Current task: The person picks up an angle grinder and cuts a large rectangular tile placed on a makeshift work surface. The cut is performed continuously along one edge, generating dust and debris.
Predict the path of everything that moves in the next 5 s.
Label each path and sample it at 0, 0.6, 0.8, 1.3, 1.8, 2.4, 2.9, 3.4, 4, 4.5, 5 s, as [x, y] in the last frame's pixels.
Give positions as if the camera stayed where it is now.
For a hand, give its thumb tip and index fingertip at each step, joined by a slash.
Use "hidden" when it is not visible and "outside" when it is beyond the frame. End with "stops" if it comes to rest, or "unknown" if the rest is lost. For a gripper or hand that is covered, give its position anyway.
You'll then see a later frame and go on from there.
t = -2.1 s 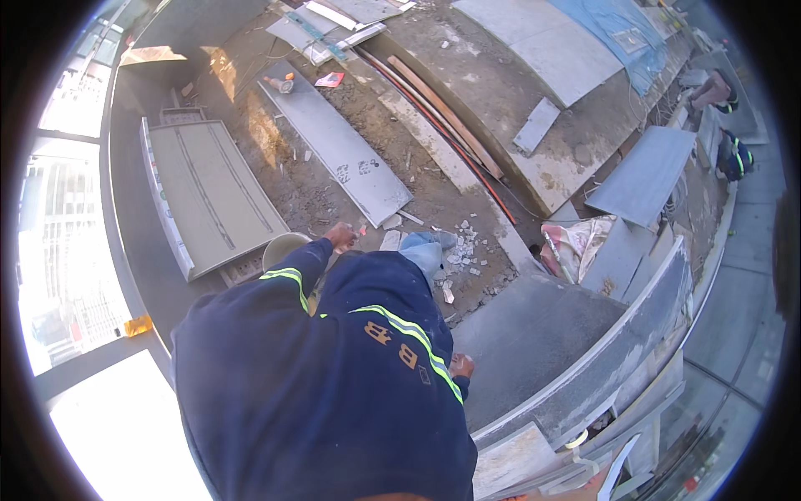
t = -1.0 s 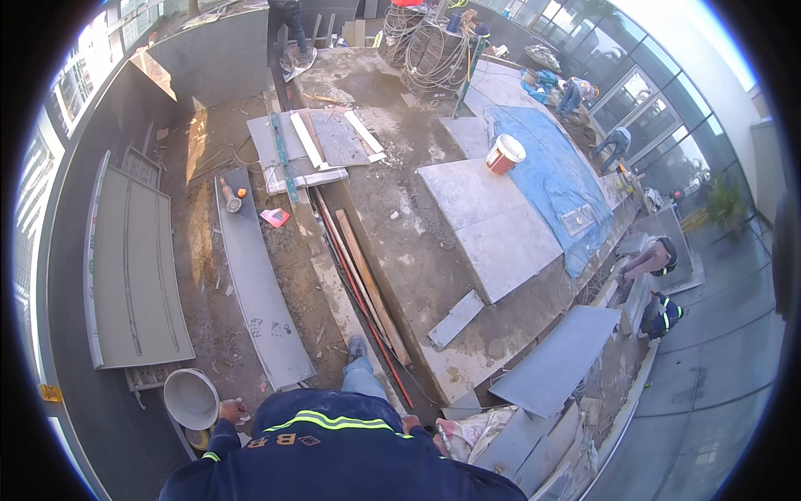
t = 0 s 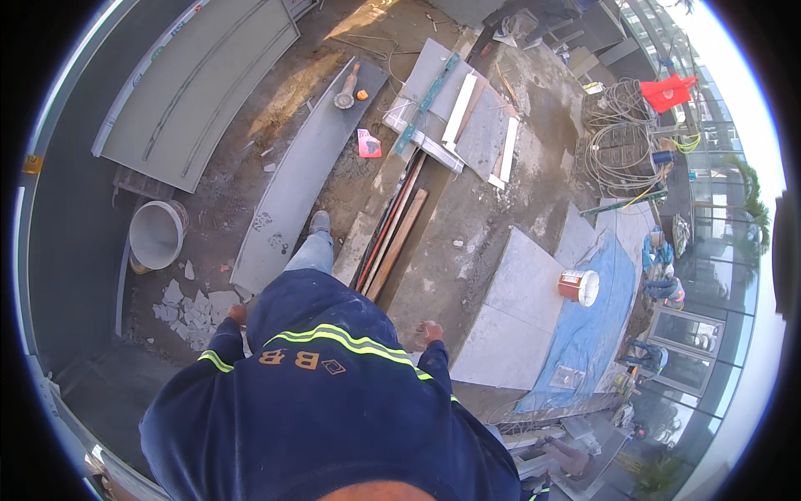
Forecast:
orange and gray corded angle grinder: [349, 84] [349, 84] [349, 84] [349, 84] [350, 93] [341, 99] [279, 206] [298, 389] [325, 477] [309, 493] outside
left hand: [252, 309]/[247, 308] [240, 218]/[246, 226] [258, 299]/[265, 305] [371, 326]/[378, 332] [456, 315]/[463, 322] [412, 269]/[416, 275] [281, 233]/[267, 207] [308, 408]/[285, 398] [348, 481]/[330, 478] [340, 494]/[321, 492] outside
right hand: [416, 325]/[415, 324] [437, 233]/[439, 230] [434, 184]/[434, 178] [375, 94]/[364, 87] [363, 100]/[352, 97] [340, 115]/[346, 119] [293, 212]/[285, 219] [296, 284]/[267, 307] [226, 341]/[237, 325] [160, 487]/[149, 473] [208, 450]/[202, 433]

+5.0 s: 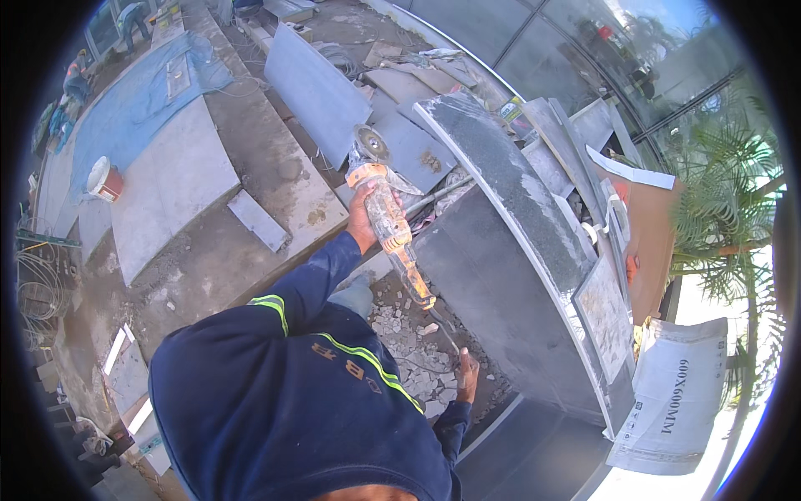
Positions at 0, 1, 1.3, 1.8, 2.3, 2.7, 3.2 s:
orange and gray corded angle grinder: [387, 215] [408, 145] [407, 140] [413, 147] [415, 146] [413, 138] [417, 137]
left hand: [371, 184]/[389, 189] [403, 128]/[410, 133] [409, 126]/[411, 130] [412, 135]/[416, 139] [412, 131]/[417, 135] [414, 125]/[416, 130] [419, 124]/[419, 128]
right hand: [466, 349]/[457, 363] [423, 197]/[443, 174] [420, 186]/[440, 169] [423, 191]/[440, 178] [422, 188]/[440, 175] [427, 184]/[444, 170] [433, 180]/[449, 166]

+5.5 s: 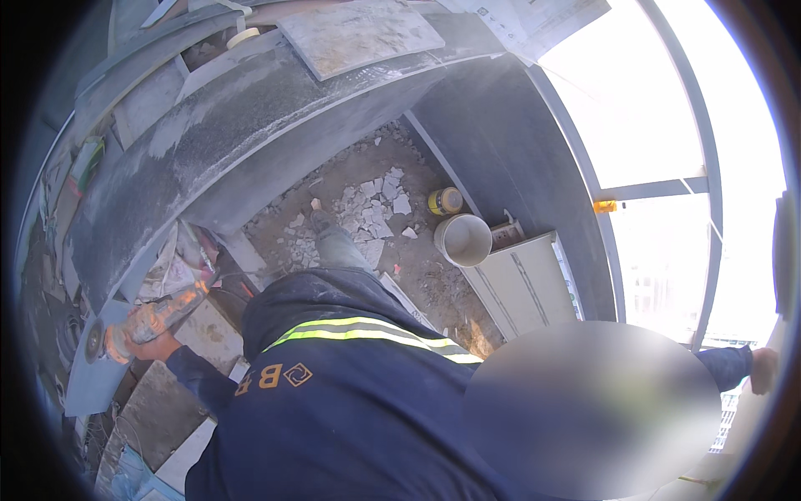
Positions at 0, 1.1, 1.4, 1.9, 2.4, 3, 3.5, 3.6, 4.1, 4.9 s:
orange and gray corded angle grinder: [153, 321] [138, 322] [130, 304] [136, 301] [135, 300] [132, 296] [131, 295] stops
left hand: [127, 338]/[127, 314] [127, 322]/[128, 312] [117, 307]/[120, 299] [122, 305]/[124, 296] [122, 305]/[123, 296] [120, 302]/[120, 293] [120, 298]/[120, 288] [119, 298]/[120, 288] [119, 294]/[120, 286] [117, 291]/[119, 283]
right hand: [765, 344]/[761, 360] [172, 303]/[141, 278] [170, 284]/[143, 258] [174, 279]/[157, 256] [177, 281]/[162, 257] [178, 271]/[142, 254] [175, 268]/[140, 253] [176, 268]/[141, 253] [175, 266]/[142, 251] [178, 263]/[142, 246]

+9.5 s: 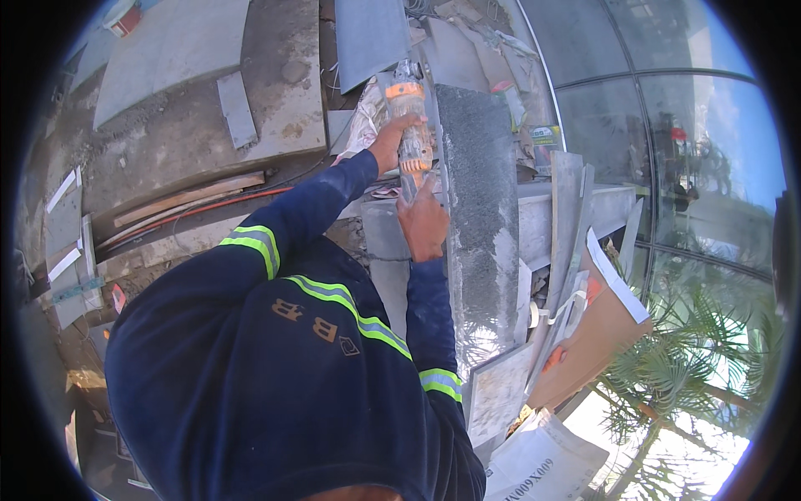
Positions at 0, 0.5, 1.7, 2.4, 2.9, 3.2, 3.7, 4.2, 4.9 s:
right hand: [400, 197]/[435, 177] [401, 197]/[436, 172] [404, 199]/[437, 175] [400, 203]/[434, 182] [403, 199]/[436, 175] [402, 194]/[436, 172] [399, 203]/[434, 185] [406, 194]/[439, 172] [405, 214]/[436, 189]

